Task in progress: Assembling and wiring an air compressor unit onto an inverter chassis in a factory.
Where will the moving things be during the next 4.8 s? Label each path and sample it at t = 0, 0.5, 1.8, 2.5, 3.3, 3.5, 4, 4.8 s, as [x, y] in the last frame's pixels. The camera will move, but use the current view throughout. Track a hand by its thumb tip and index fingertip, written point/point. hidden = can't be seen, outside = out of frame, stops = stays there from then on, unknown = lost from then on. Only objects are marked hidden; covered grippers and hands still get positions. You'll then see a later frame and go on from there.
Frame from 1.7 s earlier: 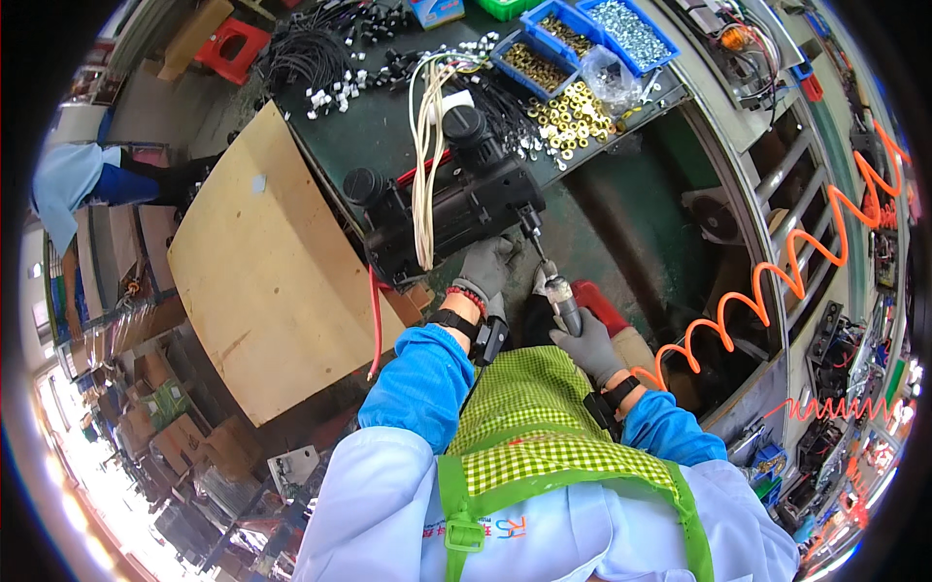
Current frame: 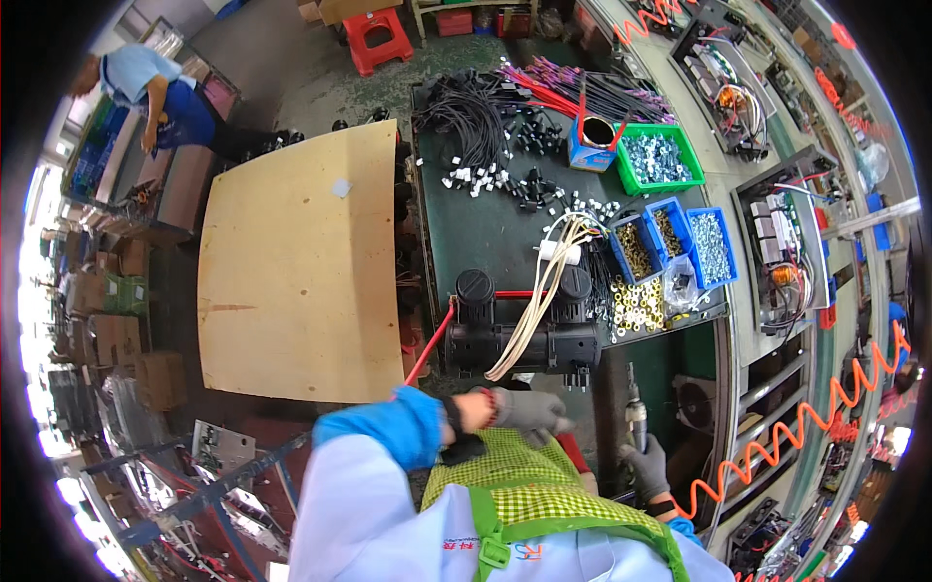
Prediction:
pneumatic screwdriver: [636, 416] [662, 398] [662, 366] [477, 439] [473, 444] [477, 441] stops
orange coiled air hose: [798, 429] [814, 407] [819, 390] [725, 482] [696, 503] [691, 492] [686, 495] [694, 496]
black rubber mounting foot: hidden hidden hidden [423, 395] [455, 395] [462, 389] stops
left hand: [569, 431]/[562, 431] [452, 207]/[441, 186] [520, 220]/[515, 213] [413, 342]/[439, 341] [468, 383]/[472, 392] [472, 379]/[475, 388] [475, 375]/[476, 387] [464, 365]/[476, 371]
right hand: [624, 448]/[631, 442] [654, 430]/[660, 427] [651, 400]/[659, 396] [473, 490]/[494, 465] [455, 483]/[473, 467] [457, 479]/[476, 465] stops

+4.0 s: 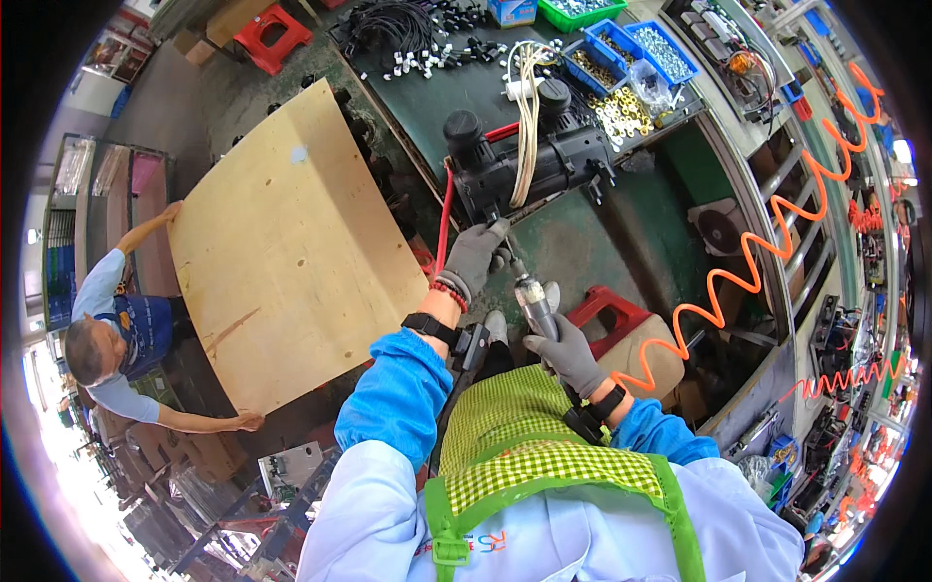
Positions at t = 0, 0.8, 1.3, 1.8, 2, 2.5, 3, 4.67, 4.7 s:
pneumatic screwdriver: [532, 295] [534, 287] [564, 313] [547, 313] [547, 309] [537, 292] [535, 296] [590, 58] [581, 55]
orange coiled air hose: [765, 255] [773, 251] [800, 258] [773, 267] [773, 257] [766, 247] [764, 254] outside outside
black rubber mounting foot: hidden hidden hidden [501, 260] [508, 253] [504, 233] [506, 231] hidden hidden
left hand: [503, 222]/[508, 235] [488, 215]/[501, 218] [497, 227]/[507, 234] [495, 247]/[503, 244] [510, 243]/[514, 243] [510, 231]/[513, 234] [512, 232]/[512, 235] [486, 260]/[480, 265] [481, 262]/[473, 268]
right hand: [529, 341]/[536, 330] [533, 334]/[541, 323] [568, 360]/[575, 344] [554, 358]/[564, 340] [551, 351]/[558, 338] [537, 330]/[548, 321] [530, 331]/[536, 325] [620, 81]/[623, 66] [612, 77]/[613, 62]

